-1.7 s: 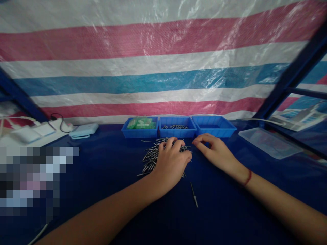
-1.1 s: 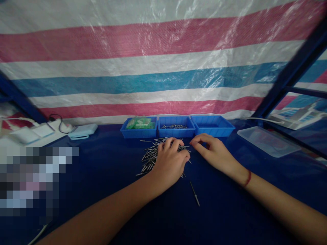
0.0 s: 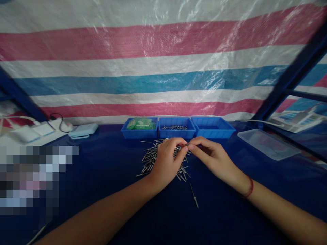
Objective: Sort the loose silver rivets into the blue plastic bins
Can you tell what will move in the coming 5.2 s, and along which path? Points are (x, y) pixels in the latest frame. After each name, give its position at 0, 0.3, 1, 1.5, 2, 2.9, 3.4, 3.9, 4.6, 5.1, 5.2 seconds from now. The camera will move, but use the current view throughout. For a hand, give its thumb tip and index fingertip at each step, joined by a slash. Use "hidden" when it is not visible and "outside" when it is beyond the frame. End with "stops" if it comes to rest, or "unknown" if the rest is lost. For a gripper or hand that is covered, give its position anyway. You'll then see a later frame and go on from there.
silver rivet: (186, 145) (186, 145) (188, 144) (188, 146) (180, 117) hidden hidden hidden hidden hidden hidden
silver rivet: hidden hidden hidden hidden hidden hidden (184, 152) (185, 145) stops
left hand: (186, 148)/(187, 145) (189, 149)/(189, 146) (186, 146)/(187, 145) (188, 149)/(186, 149) (187, 151)/(188, 148) (183, 160)/(183, 157) (182, 156)/(183, 154) (185, 147)/(185, 145) (186, 150)/(188, 149) (186, 149)/(187, 149) (184, 149)/(185, 148)
right hand: (189, 147)/(187, 149) (190, 147)/(186, 148) (190, 146)/(187, 147) (187, 150)/(186, 149) (183, 119)/(181, 120) (194, 142)/(190, 144) (189, 153)/(184, 154) (186, 149)/(185, 152) (188, 148)/(187, 148) stops

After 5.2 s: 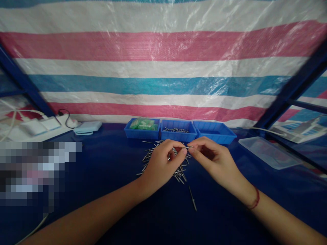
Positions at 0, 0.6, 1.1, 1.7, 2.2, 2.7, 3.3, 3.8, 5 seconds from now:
silver rivet: (187, 148) (191, 128) hidden hidden hidden hidden hidden hidden hidden
left hand: (185, 151)/(186, 150) (184, 155)/(186, 153) (174, 151)/(180, 148) (189, 168)/(188, 167) (188, 152)/(190, 151) (187, 150)/(187, 152) (186, 151)/(188, 151) (189, 154)/(191, 155) (161, 146)/(164, 143)
right hand: (189, 150)/(187, 148) (192, 131)/(189, 133) (190, 131)/(189, 133) (195, 146)/(191, 148) (189, 155)/(185, 153) (191, 153)/(188, 153) (193, 152)/(191, 152) (192, 153)/(190, 152) (180, 128)/(178, 128)

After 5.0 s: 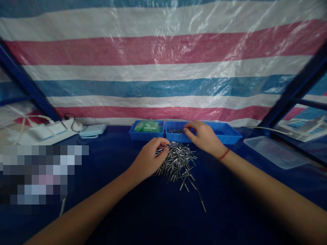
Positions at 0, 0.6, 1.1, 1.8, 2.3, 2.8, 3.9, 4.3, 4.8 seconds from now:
silver rivet: (202, 201) (202, 201) (202, 201) (199, 199) (189, 178) (179, 159) (180, 159) (180, 159) (192, 139)
left hand: (167, 148)/(170, 145) (180, 185)/(177, 177) (177, 178)/(175, 174) (172, 172)/(172, 175) (173, 172)/(173, 174) (175, 158)/(177, 159) (179, 162)/(180, 161) (178, 161)/(178, 161) (174, 163)/(176, 154)
right hand: (185, 129)/(183, 130) (187, 154)/(184, 156) (186, 159)/(183, 164) (198, 210)/(208, 207) (186, 188)/(197, 190) (180, 163)/(180, 167) (184, 160)/(180, 159) (183, 166)/(177, 166) (194, 144)/(192, 143)

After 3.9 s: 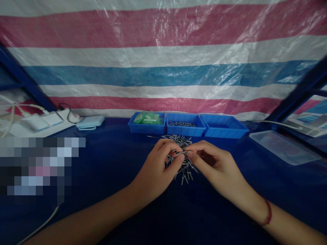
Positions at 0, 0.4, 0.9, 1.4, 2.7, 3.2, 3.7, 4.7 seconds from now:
silver rivet: (183, 152) (182, 153) (196, 132) hidden hidden hidden hidden hidden
left hand: (181, 156)/(183, 155) (181, 154)/(180, 155) (176, 157)/(178, 147) (160, 147)/(170, 142) (180, 158)/(180, 158) (183, 160)/(185, 157) (194, 151)/(199, 152) (203, 144)/(200, 141)
right hand: (187, 154)/(183, 153) (186, 160)/(180, 160) (198, 136)/(196, 136) (188, 116)/(189, 110) (193, 143)/(190, 141) (193, 143)/(188, 142) (205, 134)/(200, 134) (208, 132)/(203, 133)

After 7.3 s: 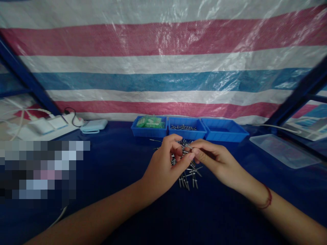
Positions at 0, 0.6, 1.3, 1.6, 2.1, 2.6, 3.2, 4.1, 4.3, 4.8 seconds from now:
left hand: (189, 155)/(184, 142) (183, 155)/(187, 153) (200, 152)/(196, 152) (201, 149)/(196, 149) (194, 153)/(194, 152) (192, 151)/(195, 150) (190, 151)/(193, 151) (176, 138)/(179, 134) (177, 148)/(181, 150) (187, 164)/(191, 158)
right hand: (193, 150)/(185, 150) (201, 130)/(198, 128) (210, 139)/(205, 137) (205, 145)/(203, 154) (197, 151)/(195, 158) (197, 150)/(197, 159) (200, 153)/(196, 149) (190, 117)/(190, 118) (194, 127)/(194, 127) (203, 146)/(199, 148)

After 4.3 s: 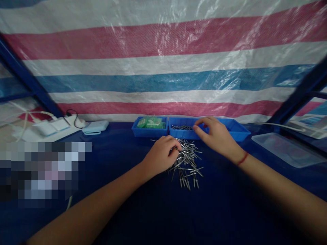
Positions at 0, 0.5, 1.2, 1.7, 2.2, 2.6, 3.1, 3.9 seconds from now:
left hand: (177, 149)/(182, 150) (187, 164)/(191, 158) (201, 156)/(199, 158) (200, 139)/(201, 142) (194, 152)/(194, 153) (190, 154)/(195, 152) (189, 153)/(190, 151) (189, 155)/(192, 154)
right hand: (194, 127)/(194, 127) (203, 146)/(199, 147) (206, 145)/(203, 149) (203, 144)/(197, 147) (193, 158)/(187, 159) (191, 158)/(184, 163) (192, 158)/(191, 158) (198, 157)/(195, 156)

